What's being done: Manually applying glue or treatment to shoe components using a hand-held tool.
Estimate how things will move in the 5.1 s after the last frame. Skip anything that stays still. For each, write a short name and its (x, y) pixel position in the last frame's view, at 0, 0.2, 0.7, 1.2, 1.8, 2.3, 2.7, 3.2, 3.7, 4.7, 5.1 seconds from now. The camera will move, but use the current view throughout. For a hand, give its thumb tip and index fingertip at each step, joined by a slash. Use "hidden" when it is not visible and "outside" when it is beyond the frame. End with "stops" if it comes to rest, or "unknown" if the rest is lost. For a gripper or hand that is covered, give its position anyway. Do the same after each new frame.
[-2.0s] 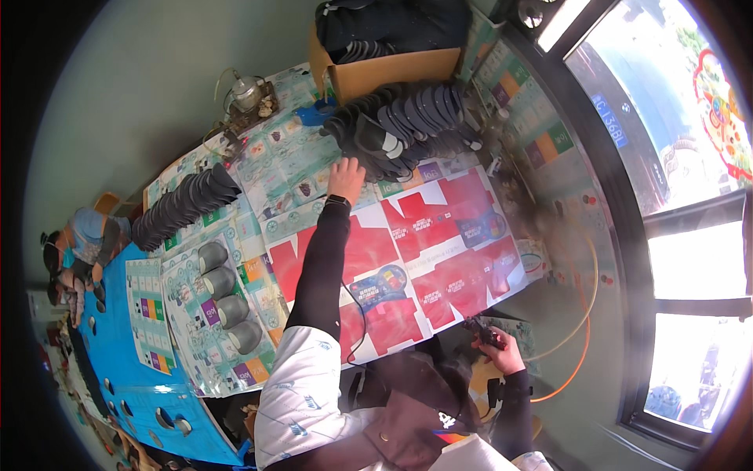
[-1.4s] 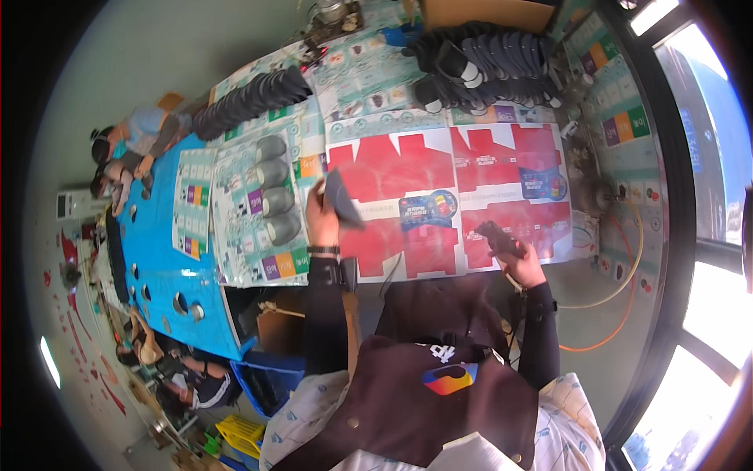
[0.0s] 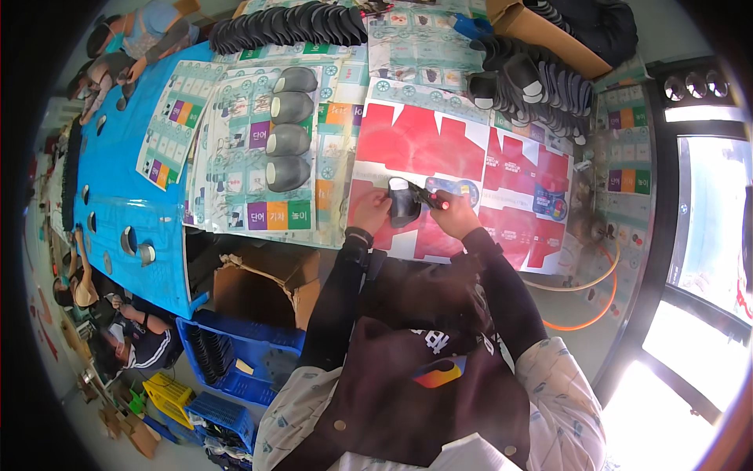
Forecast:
black glue spray gun: (428, 198) (430, 196) (440, 200) (441, 211) (434, 218) (433, 218) (439, 215) (441, 199) (424, 196) stops
left hand: (389, 196)/(388, 193) (392, 196)/(390, 191) (393, 197)/(390, 191) (391, 196)/(388, 192) (388, 197)/(386, 193) (394, 199)/(390, 194) (401, 200)/(393, 194) (384, 199)/(377, 193) (351, 205)/(347, 201) (339, 207)/(339, 205) (344, 206)/(344, 203)
right hand: (432, 205)/(433, 200) (436, 204)/(436, 198) (444, 207)/(446, 201) (445, 214)/(446, 206) (436, 222)/(434, 213) (437, 224)/(436, 216) (445, 220)/(444, 215) (441, 214)/(437, 207) (426, 206)/(424, 202) stops

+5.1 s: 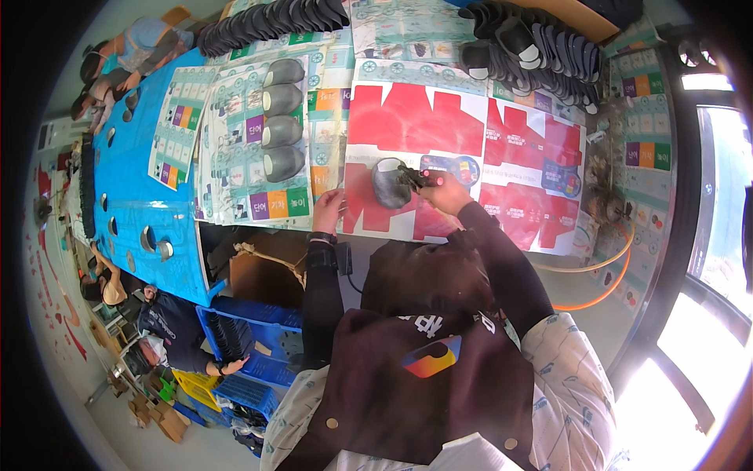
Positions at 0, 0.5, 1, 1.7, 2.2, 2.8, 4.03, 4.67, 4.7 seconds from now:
black glue spray gun: (416, 178) (431, 187) (476, 186) (459, 186) (519, 237) (545, 256) (564, 221) (559, 194) (560, 194)
black shoe piece with white patch: (391, 184) (391, 184) (381, 189) (286, 195) stops
black shoe piece with white patch: (476, 59) (476, 59) (476, 59) (476, 59) (476, 59) (456, 165) (529, 187) (536, 189) (536, 189)
left hand: (340, 190)/(342, 187) (362, 182)/(361, 182) (362, 187)/(360, 187) (286, 221)/(282, 220) (458, 65)/(443, 63) (440, 148)/(442, 139) (515, 187)/(504, 177) (517, 184)/(511, 178) (517, 184)/(512, 178)
right hand: (419, 187)/(421, 185) (438, 199)/(435, 189) (474, 203)/(470, 195) (458, 203)/(456, 192) (514, 248)/(515, 230) (540, 265)/(543, 251) (564, 232)/(563, 224) (558, 203)/(558, 196) (559, 202)/(560, 195)

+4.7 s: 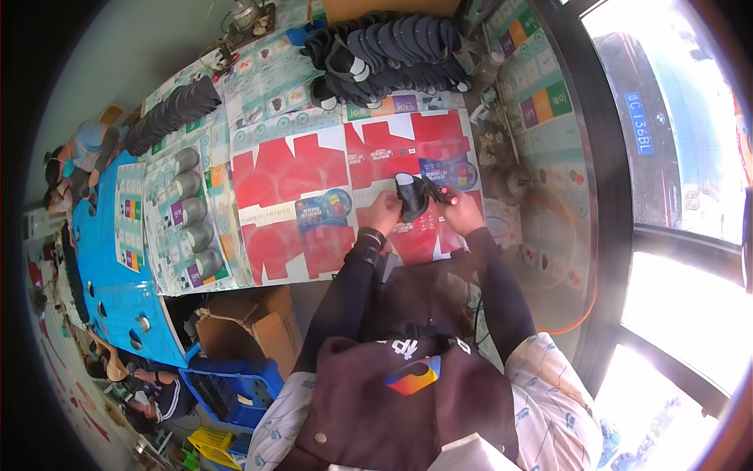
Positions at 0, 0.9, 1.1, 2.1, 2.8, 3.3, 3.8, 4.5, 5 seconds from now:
black glue spray gun: (438, 192) (448, 203) (438, 197) (451, 205) (430, 200) (423, 187) (416, 195) (423, 201) (470, 191)
black shoe piece with white patch: (412, 197) (412, 196) (410, 197) (413, 196) (404, 197) (401, 197) (401, 197) (399, 197) (388, 199)
left hand: (399, 197)/(395, 192) (399, 196)/(396, 192) (394, 195)/(393, 193) (403, 196)/(395, 194) (384, 197)/(377, 195) (372, 197)/(368, 193) (359, 196)/(354, 193) (369, 195)/(367, 197) (374, 192)/(366, 193)
right hand: (436, 201)/(440, 193) (446, 208)/(448, 199) (441, 208)/(441, 202) (450, 212)/(452, 202) (430, 210)/(429, 210) (425, 196)/(425, 192) (421, 206)/(423, 208) (424, 206)/(421, 203) (468, 202)/(461, 194)

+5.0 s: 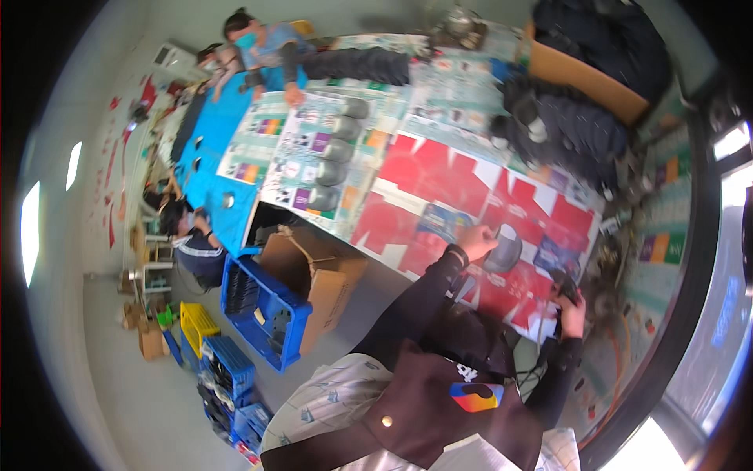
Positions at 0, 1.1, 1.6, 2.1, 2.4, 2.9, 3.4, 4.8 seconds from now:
black glue spray gun: (566, 286) (505, 274) (498, 274) (518, 312) (531, 300) (507, 283) (518, 272) (512, 284)
black shoe piece with white patch: (502, 250) (331, 112) (323, 110) stops
black shoe piece with white patch: (502, 130) (502, 130) (502, 130) (515, 126) (441, 253) (491, 262) stops
left hand: (493, 237)/(487, 234) (333, 123)/(330, 121) (439, 115)/(442, 107) (511, 115)/(509, 108) (442, 237)/(440, 224) (485, 257)/(480, 249) (483, 251)/(480, 247) (482, 249)/(482, 246)
right hand: (559, 294)/(557, 284) (498, 284)/(501, 270) (487, 283)/(494, 273) (509, 321)/(514, 309) (522, 309)/(526, 300) (508, 293)/(511, 285) (514, 280)/(519, 277) (508, 291)/(512, 287)

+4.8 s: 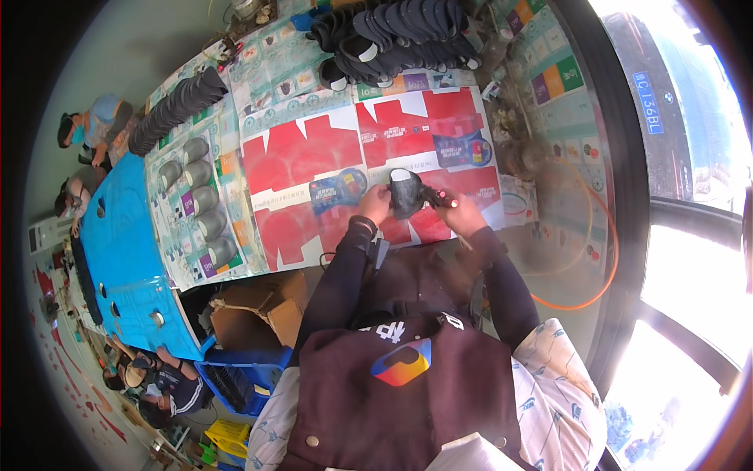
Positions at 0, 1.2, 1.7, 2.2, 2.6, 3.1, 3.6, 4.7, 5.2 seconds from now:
black glue spray gun: (437, 198) (435, 212) (423, 185) (416, 188) (417, 191) (423, 201) (445, 201) (408, 193) (412, 196)
black shoe piece with white patch: (406, 193) (406, 192) (401, 192) (401, 192) (401, 192) (401, 192) (399, 193) (182, 200) (175, 197)
left hand: (387, 187)/(385, 185) (396, 189)/(388, 185) (369, 188)/(366, 187) (333, 188)/(334, 189) (341, 188)/(342, 188) (355, 185)/(354, 187) (382, 191)/(381, 197) (186, 206)/(185, 206) (242, 123)/(236, 117)
right hand: (436, 206)/(438, 200) (439, 219)/(437, 214) (428, 190)/(427, 186) (422, 198)/(421, 196) (426, 202)/(425, 199) (428, 210)/(424, 203) (448, 207)/(447, 198) (410, 208)/(402, 201) (410, 210)/(410, 199)

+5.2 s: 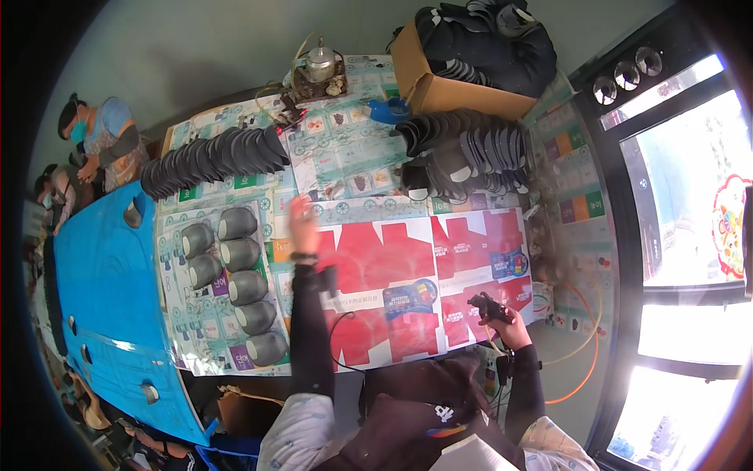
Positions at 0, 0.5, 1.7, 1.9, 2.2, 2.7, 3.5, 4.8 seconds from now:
black glue spray gun: (491, 309) (519, 351) (475, 314) (473, 308) (476, 305) (472, 314) (478, 314) (469, 304)
black shoe piece with white patch: (415, 179) (411, 196) (446, 313) stops
left hand: (305, 207)/(298, 198) (400, 188)/(390, 182) (426, 309)/(416, 304) (425, 311)/(416, 304) (426, 309)/(419, 303) (435, 310)/(426, 303) (422, 309)/(416, 302) (407, 311)/(400, 308)
right hand: (490, 320)/(487, 311) (517, 359)/(515, 348) (481, 321)/(478, 312) (477, 315)/(474, 308) (478, 310)/(476, 305) (479, 315)/(479, 312) (479, 322)/(481, 317) (471, 314)/(468, 311)

